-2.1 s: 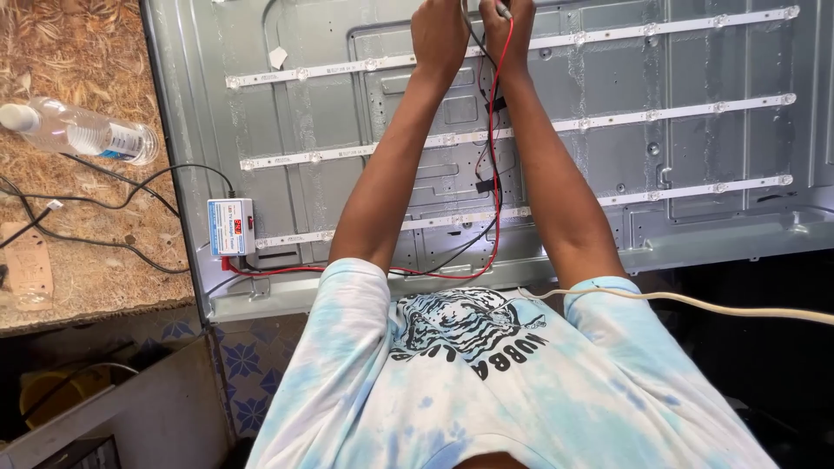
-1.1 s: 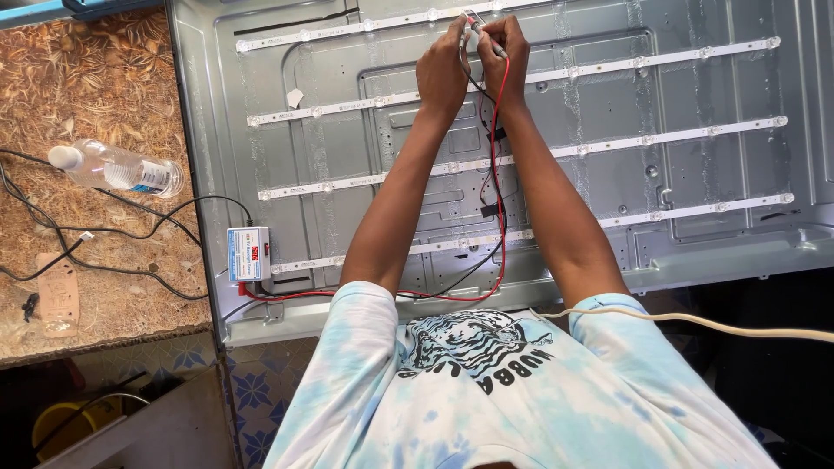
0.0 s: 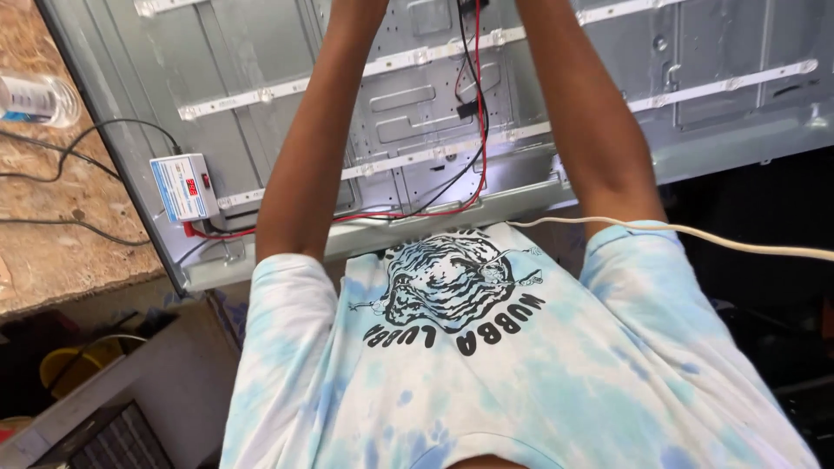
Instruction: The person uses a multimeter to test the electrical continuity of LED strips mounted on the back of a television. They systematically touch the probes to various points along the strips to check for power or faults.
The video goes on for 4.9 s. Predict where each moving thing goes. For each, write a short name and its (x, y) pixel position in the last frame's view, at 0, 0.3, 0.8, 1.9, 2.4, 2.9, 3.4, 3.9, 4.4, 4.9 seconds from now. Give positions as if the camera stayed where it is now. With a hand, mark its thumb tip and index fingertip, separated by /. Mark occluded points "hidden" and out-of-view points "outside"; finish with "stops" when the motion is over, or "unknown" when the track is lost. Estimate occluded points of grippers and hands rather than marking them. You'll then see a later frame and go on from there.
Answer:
grey test probe with black tip and lead: (348, 15) (303, 105) (325, 179) (410, 166) (404, 159) (386, 74) (392, 71) (394, 70) (393, 70) (341, 115)
grey test probe with red tip and lead: outside (594, 65) (680, 169) (509, 187) (514, 181) (468, 103) (467, 101) (467, 101) (466, 101) (524, 118)

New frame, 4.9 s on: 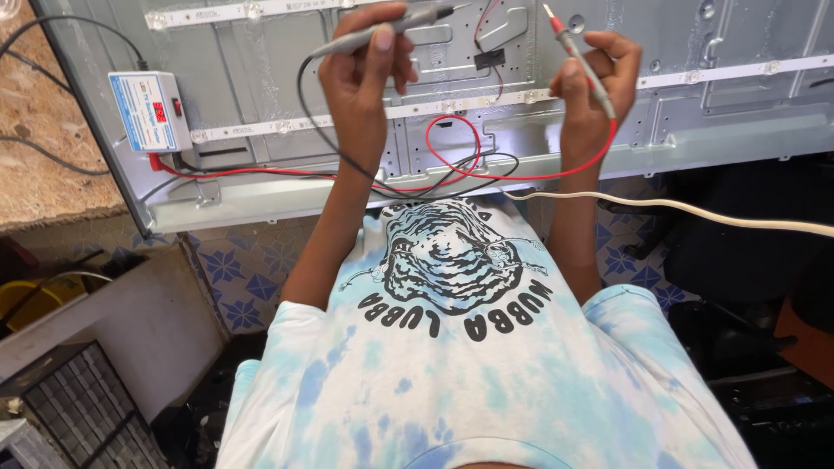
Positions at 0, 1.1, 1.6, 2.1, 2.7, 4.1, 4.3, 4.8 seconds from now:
grey test probe with black tip and lead: (382, 30) (124, 129) outside (20, 186) (84, 191) (224, 193) (245, 183) (306, 151)
grey test probe with red tip and lead: (582, 68) (341, 103) (253, 141) (237, 150) (289, 191) (192, 187) (203, 192) (121, 183)
blue and white LED backlight tester box: (150, 112) (155, 118) (24, 167) (52, 162) (45, 155) stops
left hand: (387, 31)/(400, 14) (204, 129)/(123, 111) (82, 184)/(2, 183) (77, 175)/(25, 167) (114, 237)/(123, 198) (227, 222)/(239, 229) (235, 219)/(247, 231) (158, 207)/(149, 197)
right hand: (573, 60)/(589, 42) (308, 104)/(309, 81) (230, 158)/(230, 125) (219, 164)/(216, 123) (273, 201)/(266, 190) (260, 208)/(221, 191) (239, 216)/(214, 202) (282, 167)/(300, 152)

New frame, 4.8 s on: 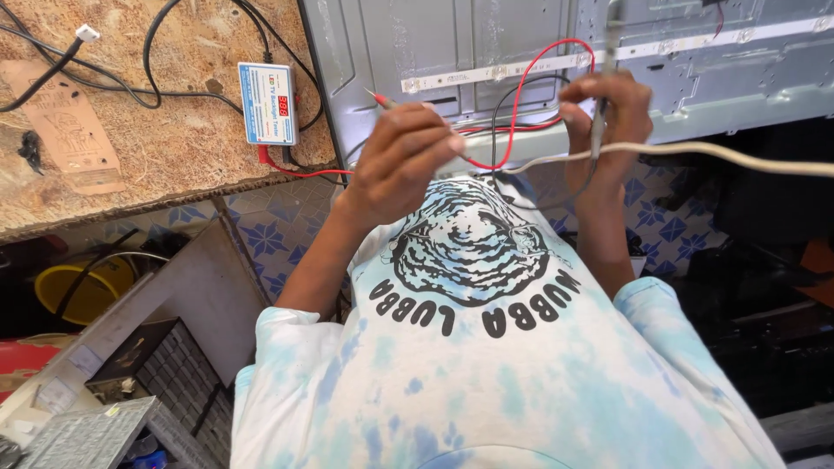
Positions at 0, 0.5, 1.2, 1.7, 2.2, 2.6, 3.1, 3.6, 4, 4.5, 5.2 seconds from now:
grey test probe with black tip and lead: (605, 85) (487, 138) (469, 166) (500, 104) (521, 134) stops
grey test probe with red tip and lead: (414, 128) (438, 121) (447, 109) (397, 110) (407, 131) (408, 135) (409, 137) stops
left hand: (442, 153)/(458, 140) (439, 136)/(452, 135) (450, 119)/(444, 101) (401, 113)/(405, 100) (412, 136)/(416, 119) (413, 144)/(418, 123) (413, 147)/(419, 125) stops
right hand: (568, 104)/(584, 88) (487, 172)/(473, 154) (462, 210)/(466, 202) (502, 132)/(489, 85) (512, 135)/(511, 122) (509, 135)/(505, 125) stops

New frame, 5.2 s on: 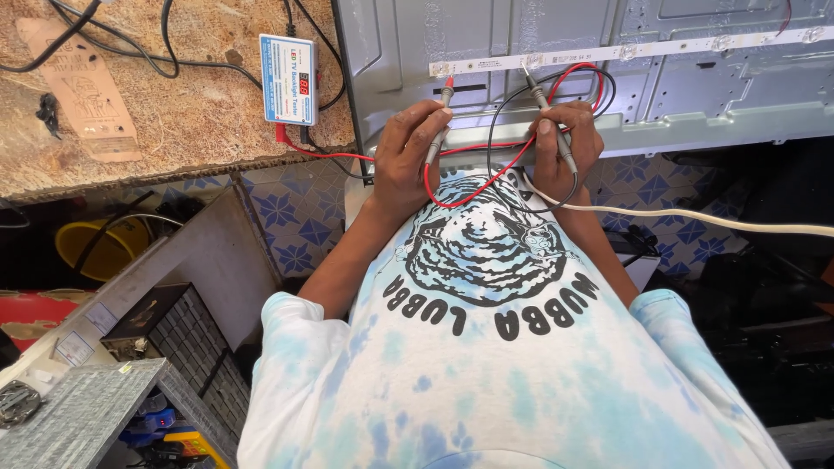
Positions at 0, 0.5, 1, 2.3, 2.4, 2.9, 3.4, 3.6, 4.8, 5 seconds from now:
grey test probe with black tip and lead: (554, 125) (556, 123) (464, 41) (458, 38) (459, 38) (457, 37) (458, 37) (458, 36) (492, 53) (492, 48)
right hand: (549, 123)/(540, 116) (552, 122)/(547, 108) (478, 25)/(478, 41) (460, 26)/(470, 35) (461, 25)/(469, 34) (468, 15)/(467, 30) (466, 14)/(467, 28) (467, 15)/(468, 29) (455, 63)/(453, 57) (455, 59)/(454, 57)

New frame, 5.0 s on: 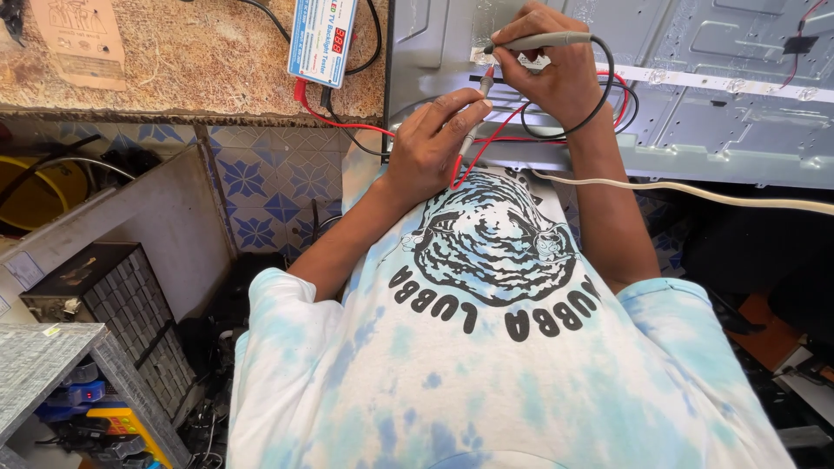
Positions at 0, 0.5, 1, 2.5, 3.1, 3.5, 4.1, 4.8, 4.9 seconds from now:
grey test probe with black tip and lead: (537, 42) (534, 45) (536, 45) (534, 46) (533, 45) (532, 40) (532, 40) (656, 43) (685, 58)
left hand: (458, 116)/(487, 106) (459, 117)/(488, 106) (457, 114)/(487, 104) (458, 115)/(487, 104) (457, 115)/(487, 104) (456, 115)/(485, 101) (451, 120)/(484, 103) (474, 106)/(485, 92) (483, 105)/(494, 91)
right hand: (495, 46)/(497, 42) (493, 44)/(497, 43) (496, 43)/(499, 45) (495, 44)/(498, 45) (493, 44)/(498, 46) (493, 41)/(497, 44) (494, 40)/(497, 46) (609, 34)/(605, 32) (642, 43)/(633, 37)

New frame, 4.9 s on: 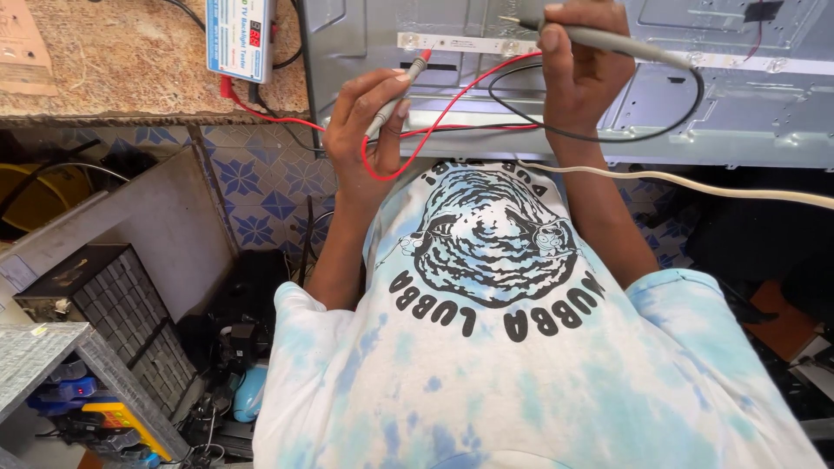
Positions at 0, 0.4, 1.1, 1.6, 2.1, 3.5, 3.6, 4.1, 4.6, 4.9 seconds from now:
grey test probe with black tip and lead: (602, 39) (585, 115) (596, 95) (538, 125) (538, 118) (512, 124) (502, 130) (333, 113) (396, 118) (419, 116)
grey test probe with red tip and lead: (395, 96) (479, 119) (496, 104) (524, 132) (544, 117) (525, 162) (527, 163) (770, 91) (787, 131) (670, 91)
left hand: (398, 99)/(405, 83) (473, 121)/(490, 106) (487, 116)/(503, 96) (503, 137)/(521, 126) (510, 121)/(542, 108) (499, 131)/(525, 115) (493, 131)/(514, 108) (356, 74)/(342, 65) (413, 100)/(414, 84) (437, 95)/(436, 83)
right hand: (555, 25)/(549, 19) (575, 95)/(557, 76) (551, 80)/(589, 36) (515, 136)/(518, 109) (518, 132)/(513, 130) (499, 153)/(503, 139) (503, 150)/(509, 136) (787, 47)/(770, 44) outside (730, 109)/(673, 79)

